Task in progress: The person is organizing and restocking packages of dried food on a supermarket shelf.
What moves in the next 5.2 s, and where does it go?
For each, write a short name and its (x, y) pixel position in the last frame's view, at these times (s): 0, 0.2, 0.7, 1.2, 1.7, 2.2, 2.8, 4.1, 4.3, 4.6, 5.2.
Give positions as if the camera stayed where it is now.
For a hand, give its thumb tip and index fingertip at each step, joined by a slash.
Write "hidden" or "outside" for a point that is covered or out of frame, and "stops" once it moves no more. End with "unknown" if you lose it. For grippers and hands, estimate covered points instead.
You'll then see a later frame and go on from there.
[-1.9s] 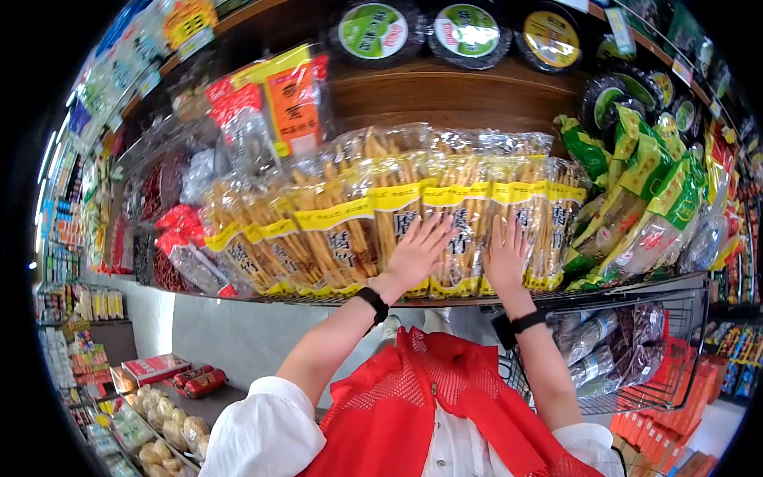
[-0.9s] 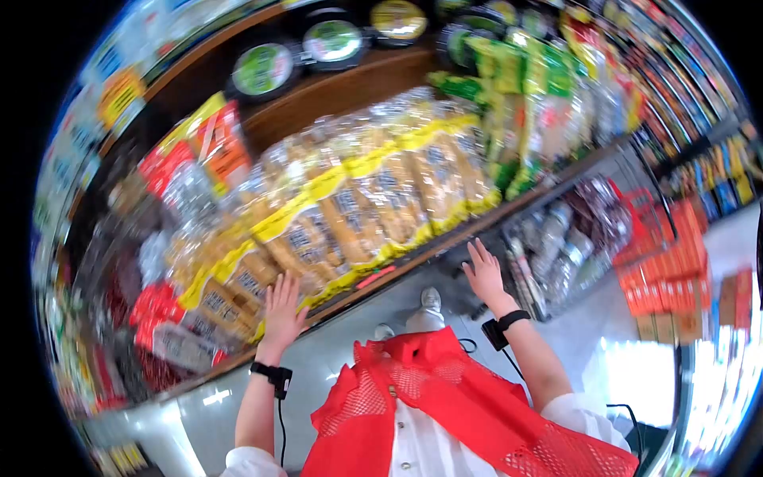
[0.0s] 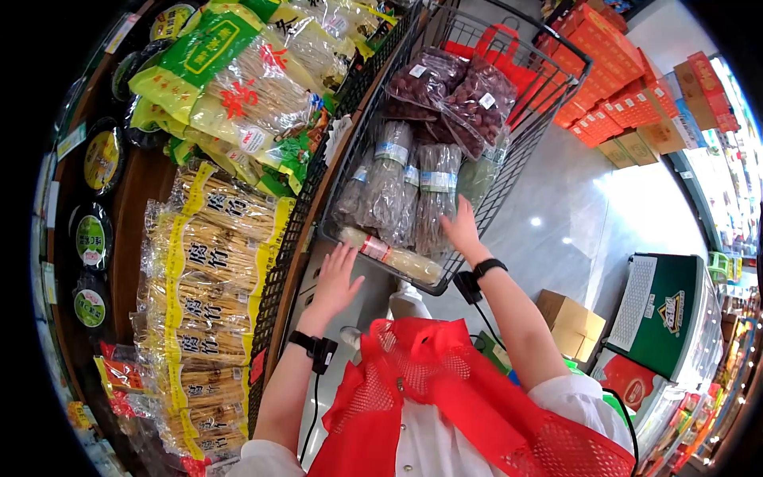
clear-wrapped gray noodle bundle: (436, 197) (436, 197) (442, 189) (455, 206) (363, 236) (66, 293) (150, 321) hidden hidden hidden hidden
left hand: (358, 277)/(352, 244) (357, 289)/(349, 260) (375, 274)/(370, 249) (334, 290)/(328, 264) (123, 310)/(115, 305) (141, 318)/(143, 310) (144, 329)/(140, 321) (146, 316)/(143, 298) (144, 313)/(146, 301) (128, 273)/(131, 277) (390, 199)/(391, 174)
right hand: (441, 213)/(462, 191) (422, 208)/(457, 189) (429, 192)/(461, 179) (471, 224)/(450, 204) (397, 218)/(376, 207) (96, 313)/(73, 281) (155, 318)/(146, 315) (154, 265)/(146, 251) (197, 234)/(185, 217) (374, 226)/(376, 207) (469, 231)/(474, 221)

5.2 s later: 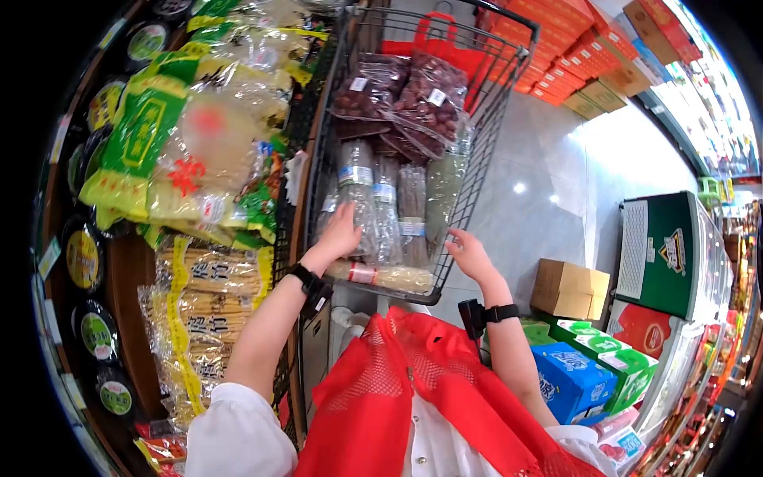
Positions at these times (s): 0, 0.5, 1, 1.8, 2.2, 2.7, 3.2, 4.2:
clear-wrapped gray noodle bundle: hidden hidden hidden hidden (165, 393) (165, 393) (161, 388) (178, 376)
clear-wrapped gray noodle bundle: (356, 194) (355, 189) (303, 236) (94, 362) (130, 309) (143, 291) (147, 297) (157, 300)
left hand: (362, 227)/(356, 201) (371, 209)/(339, 179) (293, 301)/(286, 248) (205, 425)/(178, 408) (234, 441)/(215, 434) (247, 436)/(231, 431) (146, 376)/(140, 364) (171, 390)/(163, 377)
right hand: (447, 240)/(451, 227) (478, 262)/(480, 253) (365, 269)/(355, 225) (112, 356)/(81, 347) (130, 303)/(118, 313) (147, 287)/(133, 295) (142, 292)/(140, 296) (158, 279)/(145, 298)

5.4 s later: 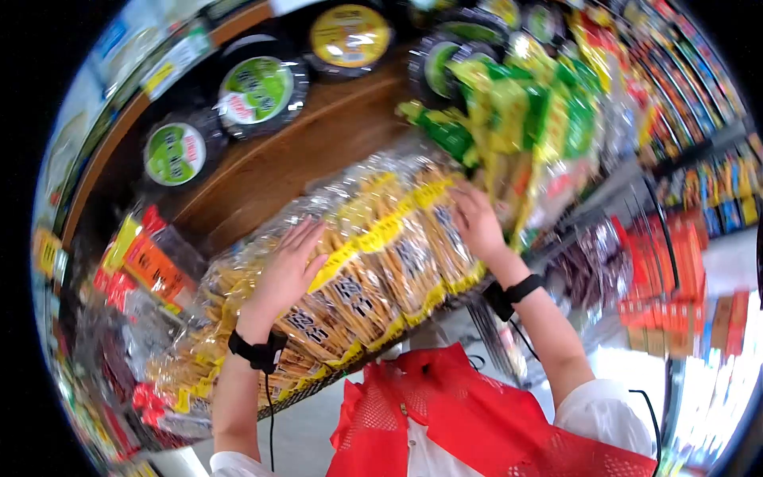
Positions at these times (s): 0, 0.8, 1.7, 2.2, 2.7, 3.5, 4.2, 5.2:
clear-wrapped gray noodle bundle: hidden (571, 322) (552, 307) (556, 322) (575, 313) (423, 371) (321, 382) (220, 218)
left hand: (325, 256)/(323, 224) (537, 344)/(544, 330) (542, 324)/(548, 293) (560, 320)/(547, 302) (585, 362)/(582, 319) (317, 405)/(310, 338) (267, 398)/(249, 361) (250, 423)/(245, 410)
right hand: (456, 208)/(451, 187) (559, 376)/(575, 369) (556, 365)/(568, 352) (555, 363)/(569, 351) (592, 339)/(589, 321) (543, 310)/(524, 284) (427, 345)/(442, 278) (239, 216)/(216, 202)

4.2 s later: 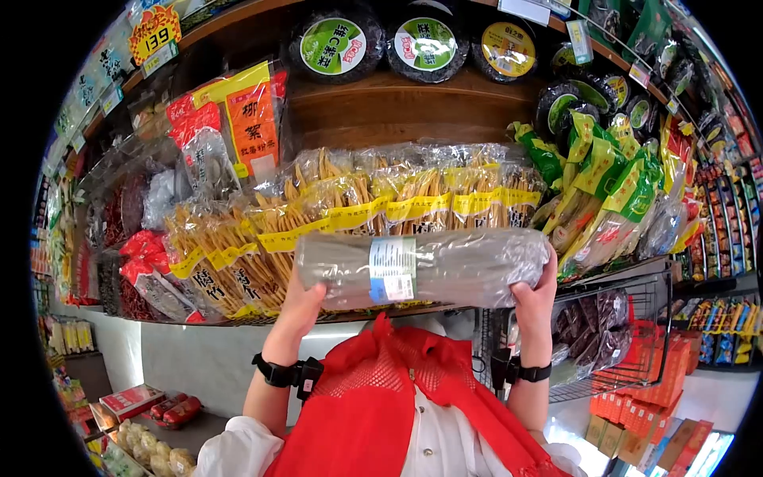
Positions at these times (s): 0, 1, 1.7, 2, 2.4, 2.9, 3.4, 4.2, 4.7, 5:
clear-wrapped gray noodle bundle: (422, 270) (355, 123) (356, 129) (349, 125) (357, 131) (360, 131) (358, 132) (368, 131) stops
left hand: (329, 278)/(315, 244) (268, 309)/(265, 296) (256, 316)/(256, 303) (246, 319)/(247, 309) (256, 317)/(256, 307) (255, 311)/(255, 302) (260, 292)/(260, 281) (549, 312)/(561, 304) (543, 366)/(542, 357) (546, 362)/(543, 339)
right hand: (510, 281)/(536, 238) (358, 129)/(342, 106) (359, 139)/(350, 114) (327, 134)/(318, 112) (318, 132)/(320, 130) (327, 138)/(321, 128) (378, 132)/(377, 125) (567, 386)/(573, 382) (547, 420)/(550, 417) (532, 432)/(534, 431)

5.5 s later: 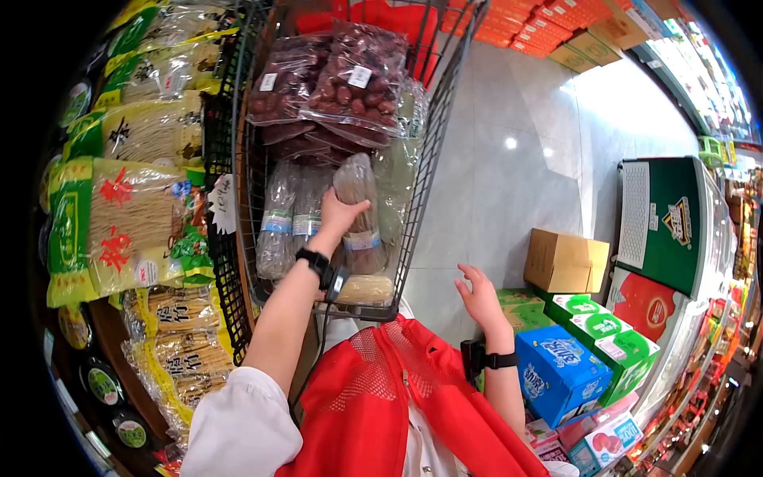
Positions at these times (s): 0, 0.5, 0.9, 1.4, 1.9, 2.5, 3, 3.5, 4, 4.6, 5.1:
clear-wrapped gray noodle bundle: (359, 212) (256, 292) (205, 391) (207, 445) (183, 457) outside outside (189, 474) (164, 430) (121, 338) (122, 334)
left hand: (366, 200)/(344, 186) (208, 334)/(202, 297) (191, 444)/(180, 405) outside/(205, 443) outside outside/(186, 466) outside outside/(161, 462) (171, 461)/(170, 446) (138, 378)/(135, 374) (138, 368)/(124, 359)

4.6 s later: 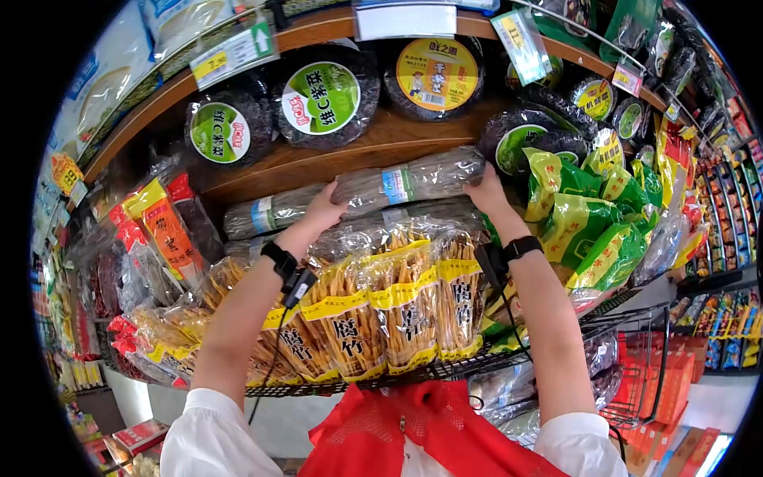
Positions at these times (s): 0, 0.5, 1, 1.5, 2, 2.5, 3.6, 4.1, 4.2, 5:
clear-wrapped gray noodle bundle: hidden hidden hidden hidden hidden (509, 368) (509, 368) (513, 366) (512, 362) (546, 448)
left hand: (347, 201)/(338, 181) (363, 205)/(368, 170) (350, 203)/(368, 178) (358, 211)/(361, 198) (320, 302)/(329, 280) (358, 390)/(373, 370) (629, 471)/(641, 462) (497, 384)/(515, 363) (497, 379)/(515, 359) (525, 466)/(521, 458)
right hand: (466, 180)/(486, 154) (461, 192)/(463, 162) (448, 187)/(431, 172) (443, 212)/(444, 189) (502, 370)/(513, 350) (454, 457)/(473, 446) outside outside outside outside/(564, 472)

